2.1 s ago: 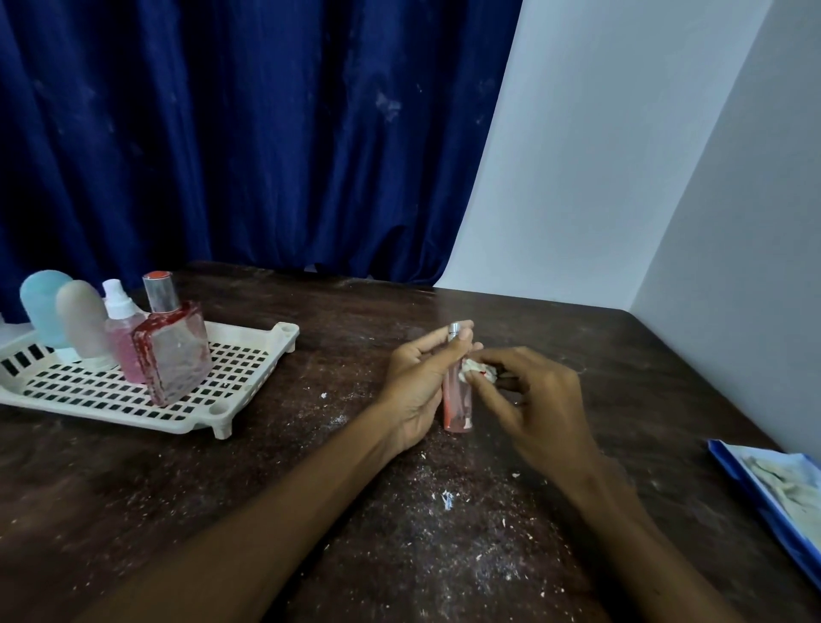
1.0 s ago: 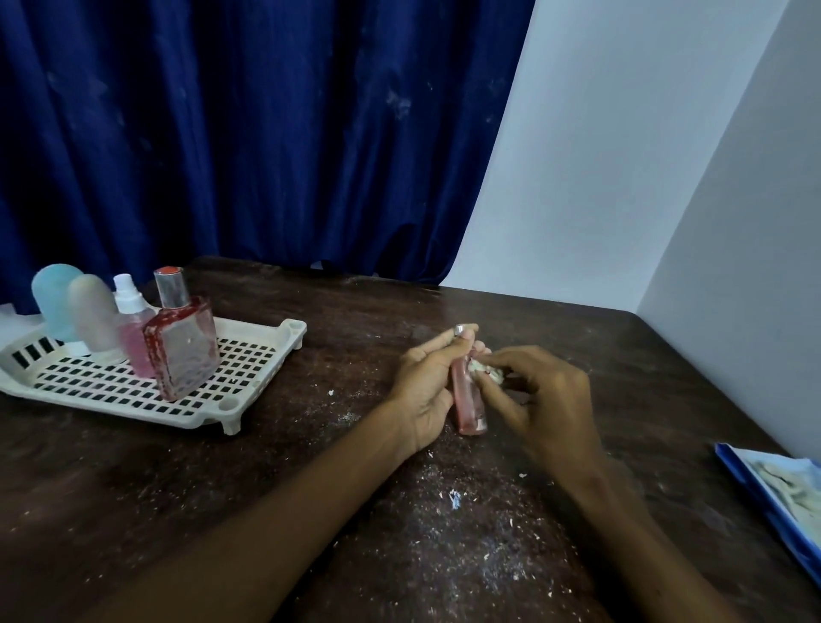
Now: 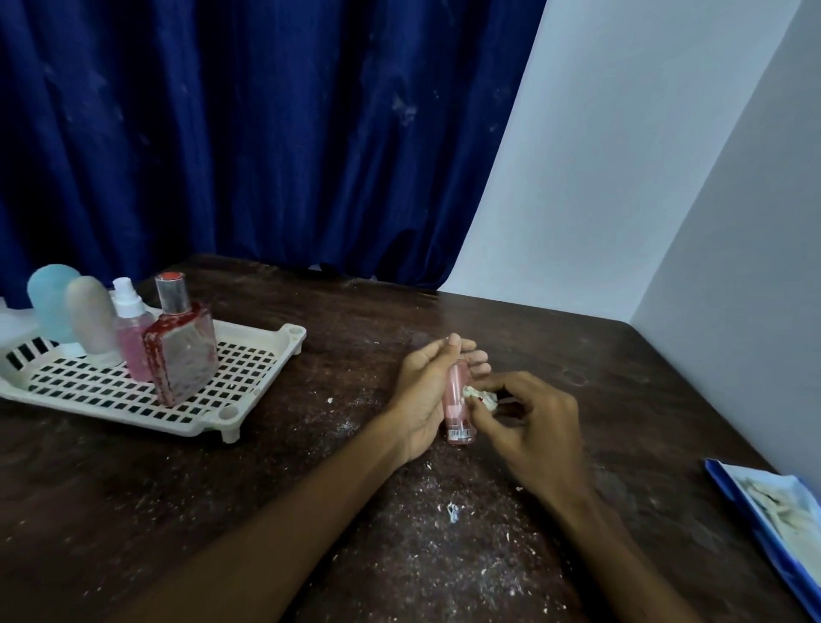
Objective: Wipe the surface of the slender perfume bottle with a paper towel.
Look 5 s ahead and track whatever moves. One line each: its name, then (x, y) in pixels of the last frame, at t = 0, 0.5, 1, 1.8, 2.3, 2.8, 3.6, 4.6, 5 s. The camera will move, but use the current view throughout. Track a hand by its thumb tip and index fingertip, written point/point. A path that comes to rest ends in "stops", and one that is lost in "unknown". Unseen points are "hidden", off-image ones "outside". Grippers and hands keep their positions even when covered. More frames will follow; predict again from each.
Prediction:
crumpled white paper towel: (481, 397) (482, 395) (476, 398) (474, 422) (482, 406) (490, 384) (491, 378) (498, 374) (477, 418)
left hand: (458, 338)/(477, 346) (457, 342)/(481, 349) (459, 344)/(480, 347) (460, 346)/(463, 336) (474, 354)/(473, 339) (471, 356)/(486, 350) (473, 352)/(497, 357) (486, 350)/(497, 350) (449, 341)/(465, 335)
right hand: (469, 402)/(472, 384) (473, 399)/(473, 379) (466, 404)/(466, 384) (461, 430)/(456, 407) (468, 413)/(466, 393) (481, 387)/(481, 372) (484, 379)/(484, 369) (493, 374)/(488, 361) (465, 422)/(468, 417)

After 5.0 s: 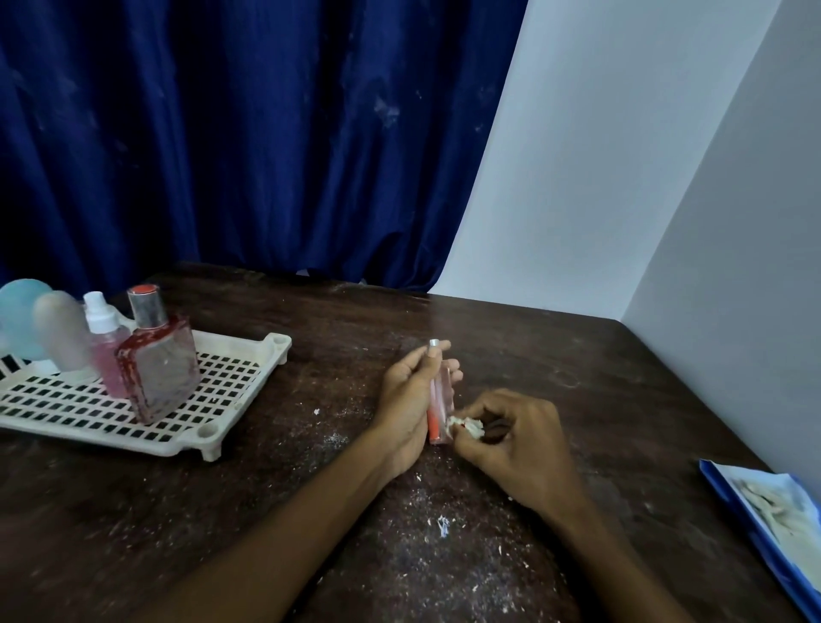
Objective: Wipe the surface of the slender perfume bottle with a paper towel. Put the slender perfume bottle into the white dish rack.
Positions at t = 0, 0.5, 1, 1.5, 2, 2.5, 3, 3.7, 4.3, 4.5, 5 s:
slender pink perfume bottle: (439, 394) (445, 398) (457, 403) (447, 395) (471, 404) (483, 407) (485, 399) (462, 387) (203, 338) (207, 357) (209, 367)
crumpled white paper towel: (467, 426) (471, 405) (477, 382) (473, 409) (505, 365) (508, 360) (515, 358) (500, 378) (390, 405) (385, 411) (391, 427)
left hand: (437, 348)/(454, 341) (453, 350)/(466, 348) (469, 357)/(484, 344) (443, 352)/(464, 349) (487, 369)/(499, 342) (481, 379)/(497, 360) (494, 389)/(492, 349) (470, 402)/(454, 354) (225, 336)/(193, 312) (222, 348)/(195, 335) (230, 377)/(196, 365)
right hand: (454, 431)/(457, 426) (460, 409)/(460, 398) (471, 383)/(471, 367) (457, 412)/(463, 399) (501, 368)/(502, 350) (502, 363)/(504, 347) (511, 364)/(512, 346) (496, 374)/(502, 363) (390, 399)/(393, 390) (386, 408)/(388, 395) (394, 422)/(396, 403)

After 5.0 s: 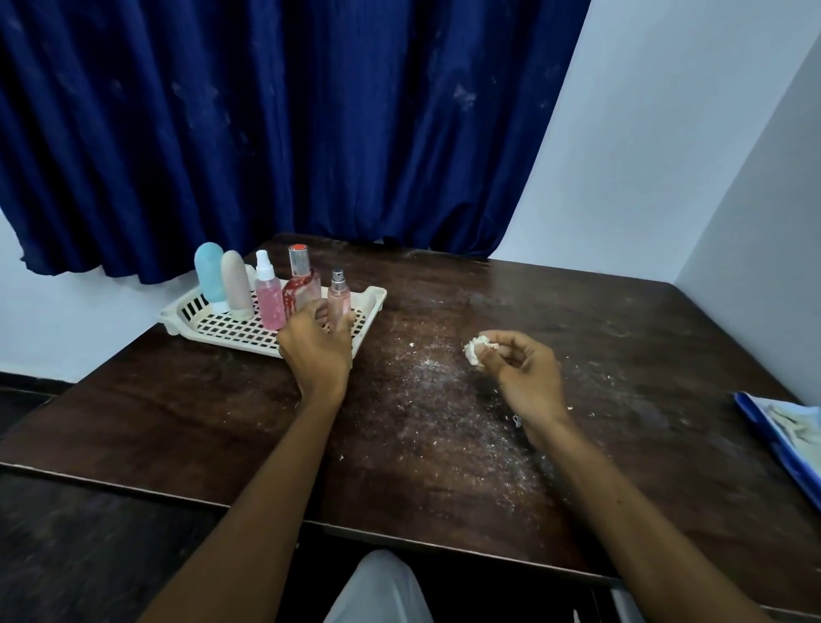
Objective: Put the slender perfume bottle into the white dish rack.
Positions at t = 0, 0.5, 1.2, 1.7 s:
crumpled white paper towel: (477, 349) (497, 355) (765, 414) outside
left hand: (355, 313)/(330, 304) (481, 353)/(479, 334) (765, 415)/(759, 410) (809, 452)/(804, 447)
right hand: (479, 346)/(481, 332) (500, 352)/(498, 340) (775, 408)/(771, 407) outside

